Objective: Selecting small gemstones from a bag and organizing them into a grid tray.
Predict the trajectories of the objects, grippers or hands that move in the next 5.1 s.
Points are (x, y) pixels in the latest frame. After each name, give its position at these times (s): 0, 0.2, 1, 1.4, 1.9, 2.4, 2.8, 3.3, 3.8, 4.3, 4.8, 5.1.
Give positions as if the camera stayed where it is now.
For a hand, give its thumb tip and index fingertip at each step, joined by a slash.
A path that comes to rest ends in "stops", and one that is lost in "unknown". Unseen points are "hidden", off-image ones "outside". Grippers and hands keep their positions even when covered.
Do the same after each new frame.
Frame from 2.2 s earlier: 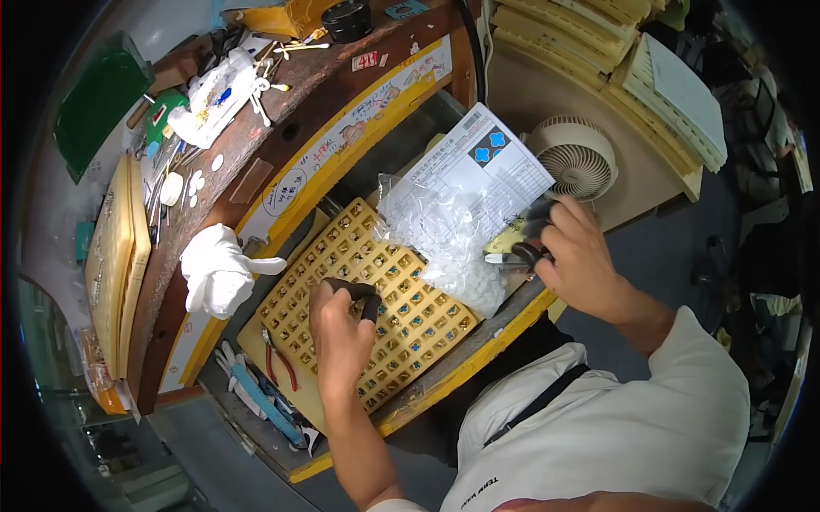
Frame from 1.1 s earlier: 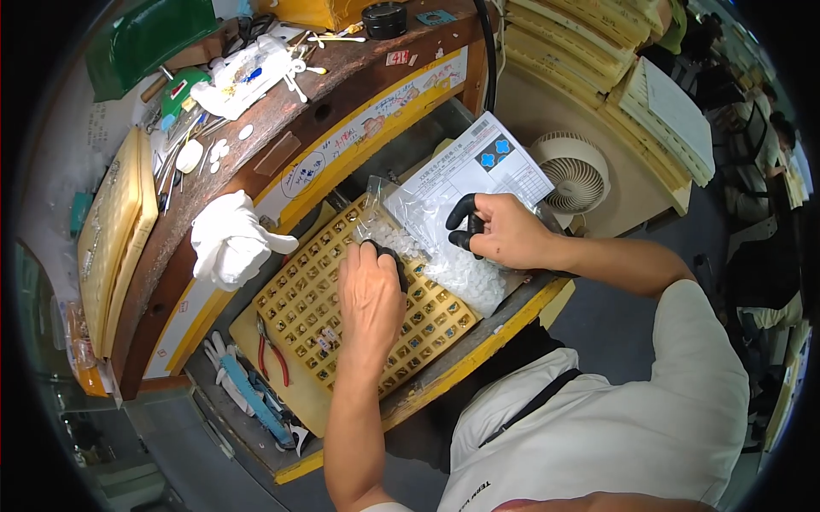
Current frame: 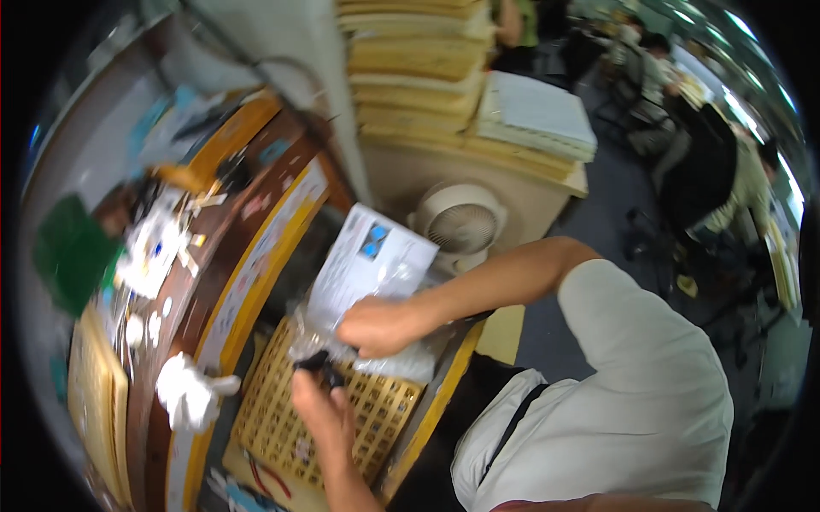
left hand: (333, 390)/(322, 373) (320, 375)/(310, 373) (297, 388)/(290, 379) (308, 381)/(298, 373) (315, 388)/(301, 378) (317, 387)/(303, 376) (315, 397)/(309, 379) (318, 392)/(309, 381) (319, 390)/(305, 384) (317, 392)/(304, 385) (317, 399)/(306, 384) (317, 389)/(301, 383)
right hand: (366, 350)/(364, 342) (369, 343)/(369, 332) (311, 369)/(309, 357) (325, 345)/(314, 339) (325, 365)/(314, 360) (328, 366)/(318, 360) (334, 365)/(321, 365) (335, 369)/(322, 366) (334, 369)/(316, 366) (333, 373)/(316, 372) (326, 370)/(316, 356) (328, 367)/(321, 352)

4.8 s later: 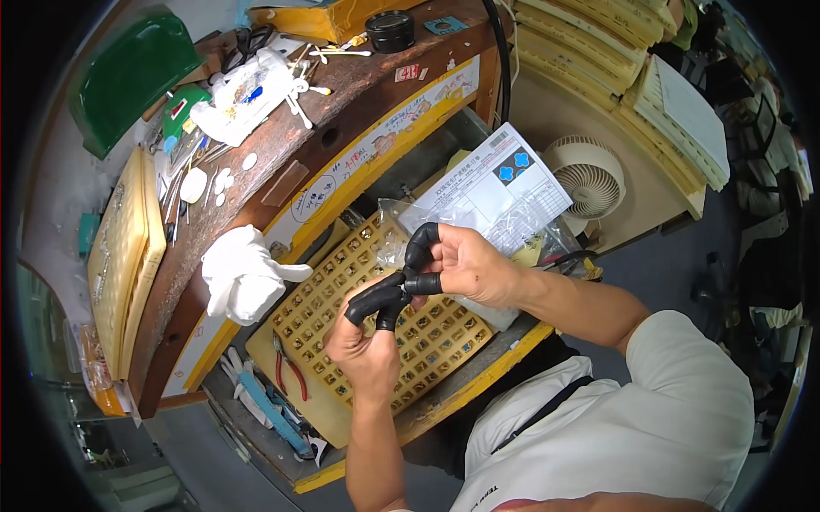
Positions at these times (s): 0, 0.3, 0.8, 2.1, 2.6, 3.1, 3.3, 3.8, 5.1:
black-handled pliers with white tips: (555, 262) (555, 262) (547, 273) (443, 340) (442, 340) (493, 283) (515, 273) (548, 268) (563, 282)
small gold jewelry piece: (404, 287) (402, 281) (399, 271) (401, 305) (402, 308) hidden hidden hidden hidden
left hand: (392, 310)/(389, 292) (397, 300)/(383, 289) (386, 292)/(376, 274) (395, 316)/(393, 294) (396, 321)/(392, 297) (386, 301)/(379, 287) (399, 302)/(400, 287) (411, 299)/(408, 290) (419, 296)/(418, 275)
right hand: (419, 284)/(412, 264) (423, 281)/(419, 262) (574, 291)/(579, 280) (464, 346)/(454, 369) (463, 348)/(464, 373) (513, 289)/(492, 302) (533, 284)/(514, 297) (570, 292)/(576, 285) (488, 239)/(484, 233)

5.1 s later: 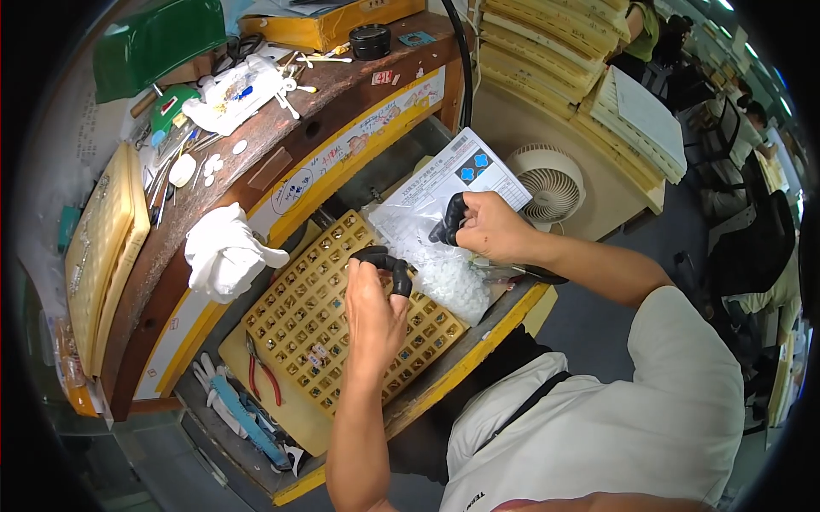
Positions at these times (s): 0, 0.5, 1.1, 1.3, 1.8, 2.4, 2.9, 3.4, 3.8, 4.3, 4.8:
small gold jewelry piece: hidden hidden hidden (384, 256) (380, 263) (368, 268) (377, 268) (373, 271) (381, 271) (383, 271) (387, 272)
left hand: (388, 293)/(386, 272) (391, 288)/(389, 266) (378, 266)/(368, 258) (380, 268)/(373, 252) (372, 283)/(368, 260) (364, 281)/(353, 267) (372, 287)/(358, 273) (371, 286)/(352, 275) (373, 289)/(364, 275) (375, 287)/(361, 278) (377, 292)/(369, 280)
right hand: (452, 236)/(448, 231) (467, 244)/(468, 240) (472, 247)/(471, 240) (478, 239)/(474, 232) (465, 233)/(442, 220) (397, 248)/(387, 243) (400, 259)/(386, 255) (400, 253)/(390, 261) (401, 262)/(389, 265) (400, 266)/(390, 267) (403, 269)/(392, 267)

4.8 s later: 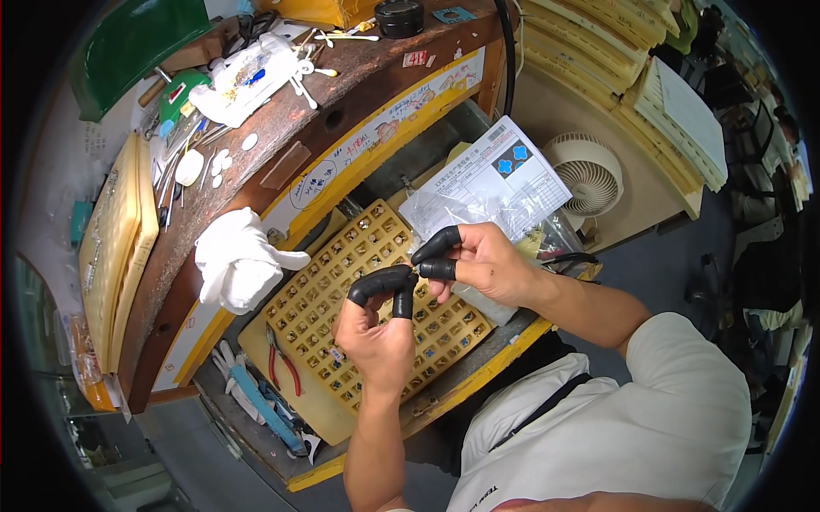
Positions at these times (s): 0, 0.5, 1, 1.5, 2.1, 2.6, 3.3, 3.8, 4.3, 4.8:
black-handled pliers with white tips: (555, 262) (555, 262) (555, 262) (555, 262) (555, 262) (555, 262) (555, 262) (543, 270) (543, 297) (452, 332)
small gold jewelry piece: (416, 270) (416, 269) (415, 268) (416, 269) (412, 269) (410, 269) (393, 270) (374, 267) (386, 269) (397, 286)
left hand: (404, 289)/(397, 279) (401, 295)/(401, 281) (400, 288)/(389, 276) (404, 286)/(390, 280) (401, 284)/(383, 279) (401, 290)/(390, 286) (393, 282)/(382, 265) (369, 283)/(365, 262) (382, 288)/(374, 261) (389, 302)/(380, 280)
right hand: (434, 268)/(422, 264) (437, 276)/(426, 271) (431, 273)/(420, 263) (434, 276)/(422, 266) (431, 271)/(418, 268) (429, 271)/(418, 275) (446, 279)/(441, 286) (575, 290)/(580, 281) (542, 321)/(539, 315) (465, 340)/(454, 367)

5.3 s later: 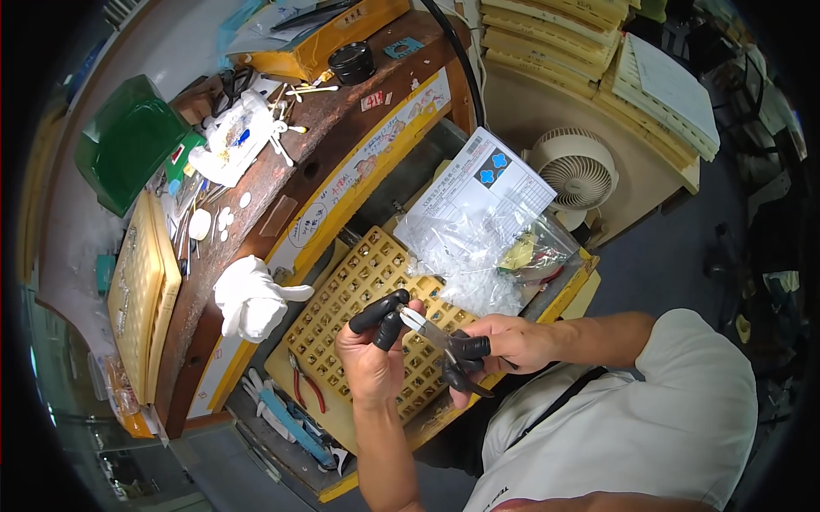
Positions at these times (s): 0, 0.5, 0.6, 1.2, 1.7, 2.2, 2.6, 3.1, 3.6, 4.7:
black-handled pliers with white tips: (442, 340) (445, 341) (446, 340) (451, 339) (539, 268) (547, 253) (543, 255) hidden hidden (552, 268)
left hand: (392, 319)/(387, 302) (398, 320)/(393, 303) (399, 320)/(394, 303) (394, 313)/(382, 292) (409, 308)/(414, 286) (399, 308)/(399, 285) (417, 314)/(415, 298) (423, 321)/(421, 296) (424, 317)/(423, 306) (429, 322)/(426, 312)
right hand: (460, 347)/(458, 377) (459, 343)/(469, 380) (458, 343)/(471, 378) (469, 340)/(464, 373) (548, 278)/(533, 293) (571, 278)/(578, 268) (567, 278)/(572, 266) (524, 252)/(526, 246) (500, 247)/(500, 236) (496, 257)/(495, 244)

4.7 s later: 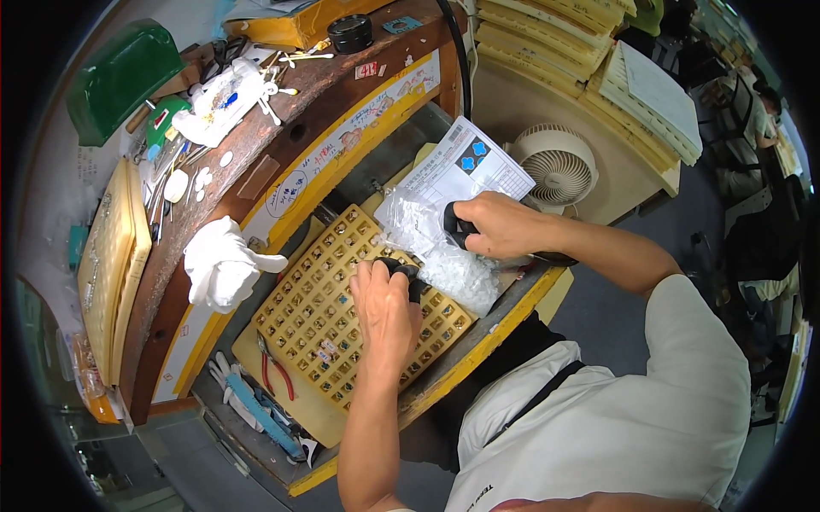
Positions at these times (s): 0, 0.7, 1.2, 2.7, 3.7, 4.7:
left hand: (403, 306)/(401, 295) (394, 304)/(394, 294) (403, 306)/(398, 291) (388, 281)/(383, 269) (396, 287)/(393, 272) (388, 301)/(397, 281)
right hand: (474, 242)/(474, 229) (495, 221)/(491, 215) (493, 229)/(490, 221) (434, 272)/(409, 262) (425, 273)/(415, 264) (436, 282)/(419, 272)

